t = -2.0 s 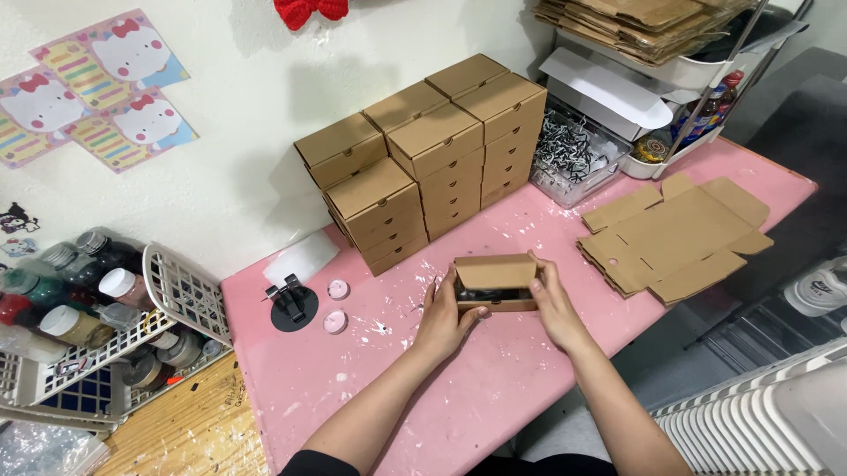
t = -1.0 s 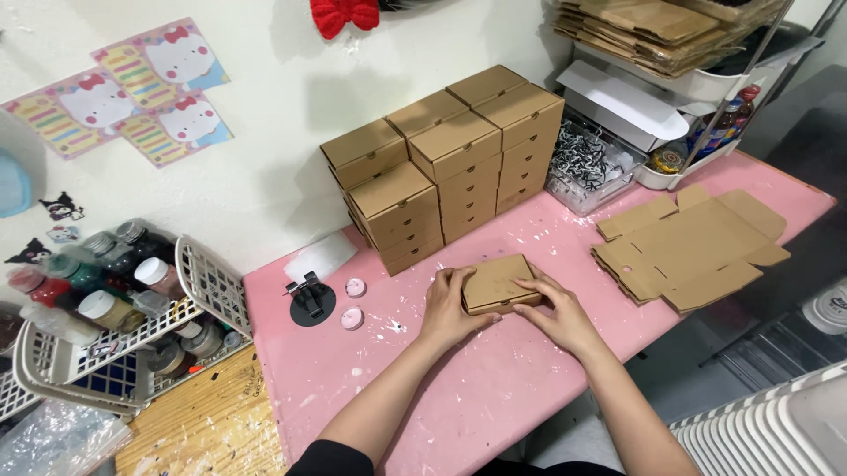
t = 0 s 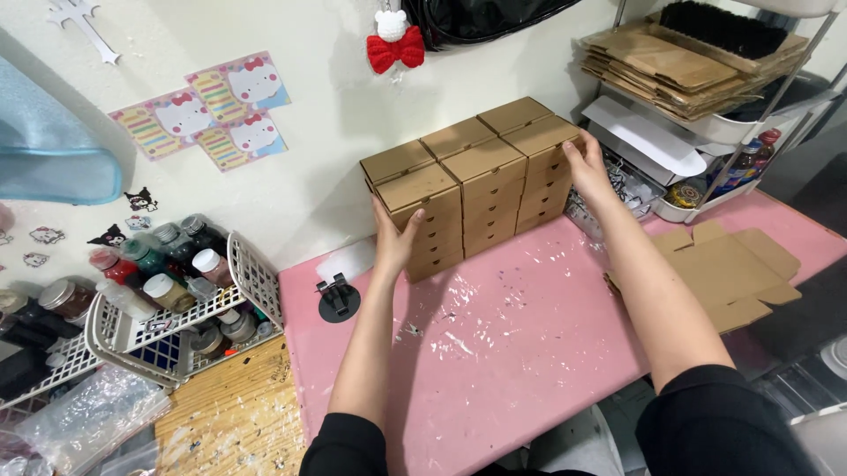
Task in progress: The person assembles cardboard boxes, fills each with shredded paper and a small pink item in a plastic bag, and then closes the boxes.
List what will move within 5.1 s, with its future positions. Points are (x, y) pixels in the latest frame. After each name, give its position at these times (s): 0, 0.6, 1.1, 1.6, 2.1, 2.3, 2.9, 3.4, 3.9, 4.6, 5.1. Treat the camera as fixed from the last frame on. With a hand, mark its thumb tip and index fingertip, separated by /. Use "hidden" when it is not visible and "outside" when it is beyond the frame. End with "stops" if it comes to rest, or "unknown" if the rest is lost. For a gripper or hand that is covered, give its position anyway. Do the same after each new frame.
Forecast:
foldable brown cardboard box: (721, 275) (721, 275) (701, 273) (723, 275) (498, 263) (462, 265) (521, 278) (536, 291) (546, 303) (532, 302) (534, 294)
left hand: (422, 211)/(371, 193) (415, 206)/(346, 196) (579, 290)/(581, 268) (616, 311)/(618, 291) (485, 309)/(455, 235) (432, 284)/(403, 233) (481, 295)/(456, 250) (498, 296)/(469, 248) (522, 378)/(505, 263) (488, 319)/(501, 273) (507, 314)/(493, 278)
right hand: (567, 142)/(579, 127) (580, 145)/(603, 120) (617, 285)/(624, 280) (684, 284)/(693, 281) (536, 359)/(527, 342) (560, 321)/(568, 268) (579, 316)/(585, 282) (611, 312)/(621, 272) (599, 331)/(598, 276) (584, 325)/(580, 293) (544, 330)/(567, 290)

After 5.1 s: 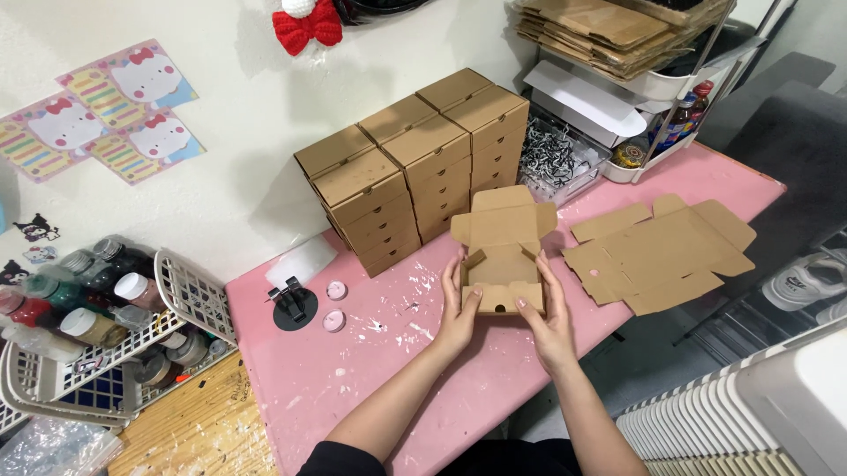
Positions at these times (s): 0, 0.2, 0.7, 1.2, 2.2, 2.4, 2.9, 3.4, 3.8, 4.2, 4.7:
foldable brown cardboard box: (503, 268) (509, 269) (509, 277) (507, 277) (518, 291) stops
clump of black and white shredded paper: hidden hidden hidden hidden (598, 113) (604, 113) (650, 38) (649, 61) (684, 77) (557, 277) (523, 361)
left hand: (479, 291)/(462, 257) (486, 298)/(473, 274) (483, 307)/(474, 271) (473, 299)/(474, 263) (559, 167)/(558, 143) (562, 160)/(565, 140) (555, 165)/(559, 167) (578, 160)/(572, 166) (555, 211)/(554, 158) (489, 268)/(498, 262) (497, 316)/(492, 284)
right hand: (517, 303)/(535, 260) (525, 307)/(552, 263) (524, 308)/(536, 276) (521, 318)/(536, 282) (580, 151)/(579, 142) (574, 168)/(574, 141) (615, 90)/(610, 78) (613, 108)/(607, 95) (603, 151)/(597, 134) (556, 249)/(546, 237) (538, 306)/(525, 279)

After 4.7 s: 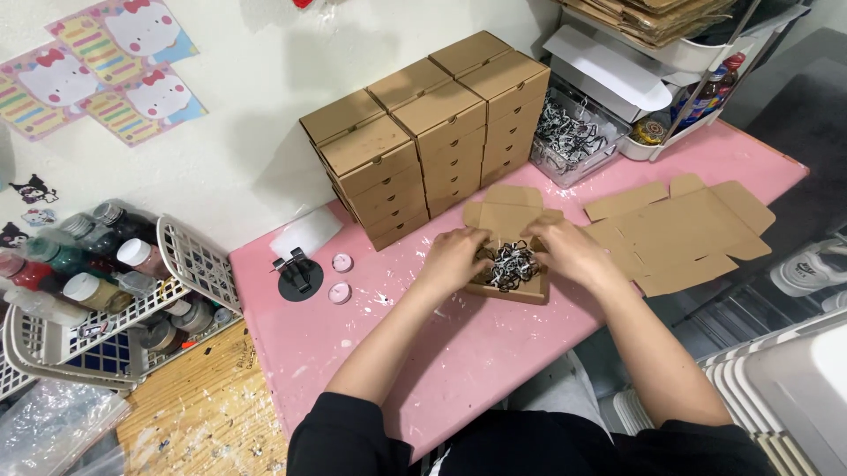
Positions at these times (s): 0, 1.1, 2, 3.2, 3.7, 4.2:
clump of black and white shredded paper: (511, 264) (444, 277) stops
small clear plastic bag: hidden (305, 223) (299, 226) (457, 243) (452, 255) (446, 274)
left hand: (491, 266)/(488, 236) (323, 226)/(314, 216) (286, 209)/(282, 210) (444, 257)/(432, 214) (449, 259)/(443, 252) (443, 268)/(441, 261)
right hand: (533, 256)/(521, 230) (463, 264)/(447, 251) (336, 308)/(339, 261) (471, 242)/(479, 228) (481, 237)/(494, 216) (462, 271)/(460, 252)

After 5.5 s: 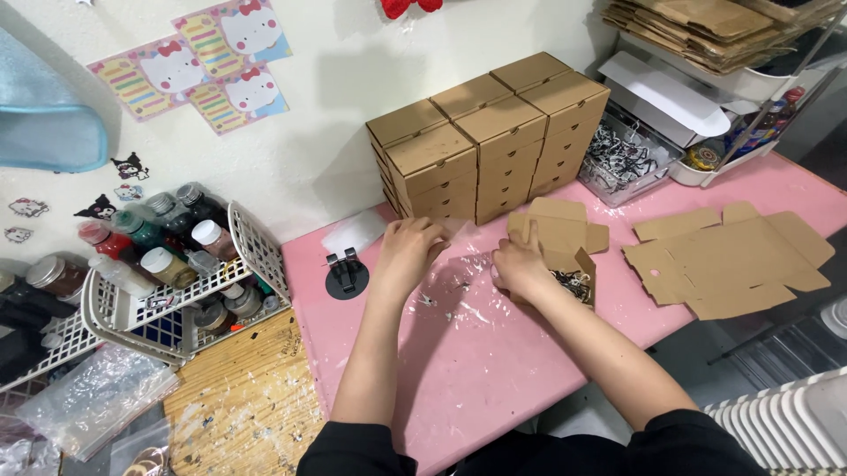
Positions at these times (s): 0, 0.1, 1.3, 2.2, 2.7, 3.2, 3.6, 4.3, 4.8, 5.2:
foldable brown cardboard box: (559, 262) (559, 262) (559, 262) (559, 262) (559, 262) (558, 261) (554, 262) (546, 261) (540, 253) (538, 262)
small round pink item: (498, 268) (495, 252) (482, 256) (559, 266) (575, 268) (570, 272) (563, 270) (563, 270) (550, 261) hidden
small clear plastic bag: (454, 254) (458, 257) (476, 289) (540, 256) (554, 263) (552, 267) (550, 270) (539, 264) (532, 258) hidden
left hand: (448, 246)/(444, 239) (447, 250)/(443, 242) (473, 268)/(472, 260) (503, 255)/(497, 234) (522, 269)/(516, 249) (545, 292)/(525, 240) (543, 296)/(535, 270) (536, 290)/(507, 255) (531, 283)/(495, 228) (527, 280)/(496, 252)
right hand: (497, 278)/(506, 262) (499, 266)/(507, 264) (511, 259)/(480, 226) (579, 256)/(575, 249) (586, 256)/(594, 245) (576, 280)/(600, 244) (589, 261)/(586, 254) (583, 251)/(580, 245) (564, 263)/(567, 240) (574, 259)/(570, 245)

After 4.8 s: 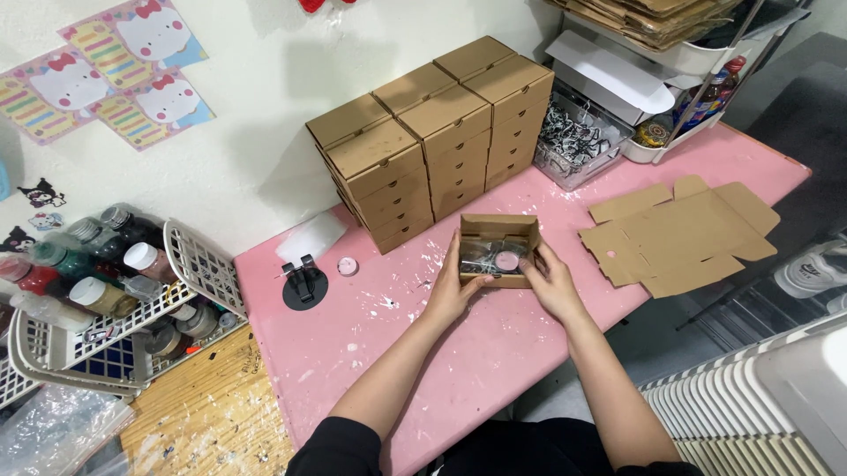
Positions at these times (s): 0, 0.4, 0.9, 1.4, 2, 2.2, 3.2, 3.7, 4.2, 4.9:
foldable brown cardboard box: (498, 251) (497, 261) (495, 259) (496, 260) (494, 256) (500, 247) (457, 72) (466, 75) stops
foldable brown cardboard box: (679, 235) (679, 235) (679, 235) (679, 235) (679, 235) (679, 235) (679, 235) (690, 234) (581, 243) (554, 248)
left hand: (493, 281)/(453, 228) (489, 278)/(458, 251) (484, 273)/(468, 242) (483, 263)/(466, 242) (493, 288)/(467, 246) (498, 281)/(471, 238) (432, 132)/(420, 113) (546, 244)/(547, 241) (511, 260)/(515, 261) (481, 298)/(474, 250)
right hand: (525, 258)/(527, 234) (534, 253)/(530, 238) (523, 261)/(517, 244) (522, 251)/(527, 234) (512, 269)/(516, 247) (530, 250)/(534, 227) (488, 55)/(490, 51) (590, 254)/(599, 237) (521, 295)/(518, 283) (579, 254)/(578, 243)

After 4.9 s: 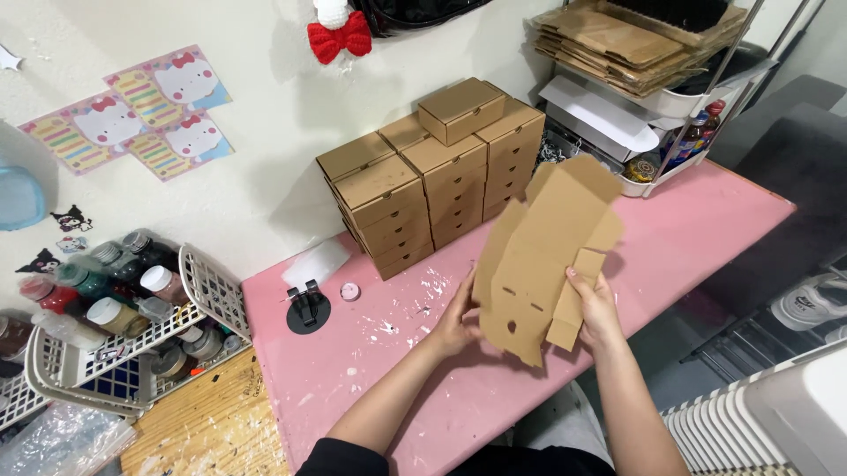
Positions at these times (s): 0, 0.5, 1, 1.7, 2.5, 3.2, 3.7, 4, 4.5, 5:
foldable brown cardboard box: (545, 264) (516, 282) (522, 291) (522, 295) (520, 276) (520, 275) (506, 284) (504, 274) (520, 272) (520, 272)
left hand: (476, 311)/(471, 267) (487, 311)/(470, 272) (492, 303)/(483, 256) (496, 310)/(486, 276) (490, 308)/(487, 292) (494, 309)/(475, 278) (457, 282)/(471, 270) (471, 249)/(485, 235) (582, 184)/(573, 136) (559, 153)/(564, 142)
right hand: (570, 271)/(570, 261) (563, 274)/(558, 253) (547, 319)/(556, 272) (572, 311)/(563, 288) (534, 311)/(530, 300) (535, 313)/(563, 285) (549, 301)/(552, 278) (567, 181)/(578, 150) (579, 158)/(578, 149) (578, 174)/(580, 165)

